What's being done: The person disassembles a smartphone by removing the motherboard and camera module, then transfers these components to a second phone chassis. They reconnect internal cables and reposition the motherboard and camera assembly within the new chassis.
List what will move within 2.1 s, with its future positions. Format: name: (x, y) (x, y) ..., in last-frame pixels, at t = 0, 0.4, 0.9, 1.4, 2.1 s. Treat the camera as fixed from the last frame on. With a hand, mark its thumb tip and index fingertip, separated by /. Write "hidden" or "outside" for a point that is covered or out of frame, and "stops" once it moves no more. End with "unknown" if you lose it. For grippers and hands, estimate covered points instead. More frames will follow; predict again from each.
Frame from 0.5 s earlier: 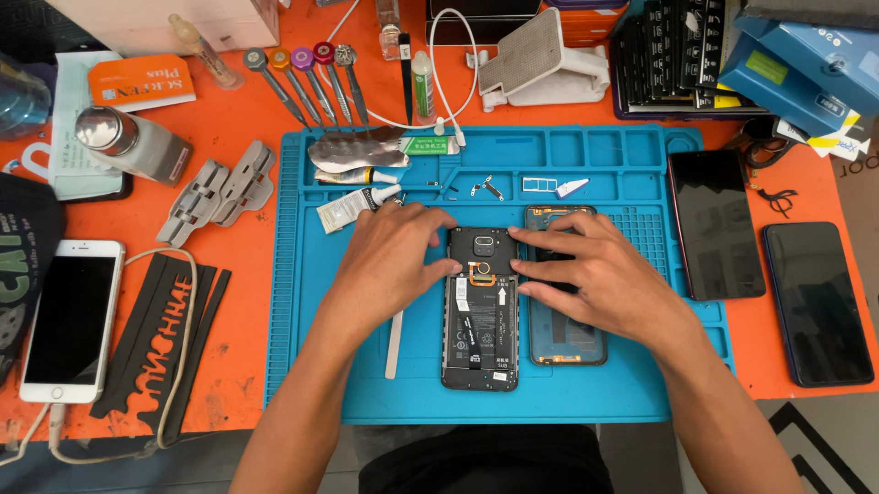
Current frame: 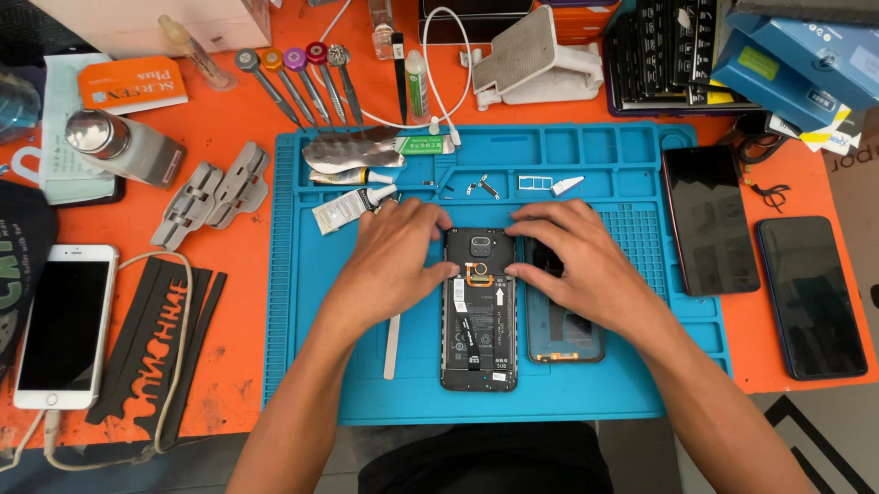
left hand: (443, 271)/(446, 227) (452, 260)/(452, 228) (444, 273)/(447, 245) (450, 266)/(449, 241) (413, 254)/(431, 242)
right hand: (514, 267)/(506, 236) (511, 278)/(505, 263) (522, 274)/(512, 268) (527, 283)/(518, 280) (520, 280)/(512, 277)

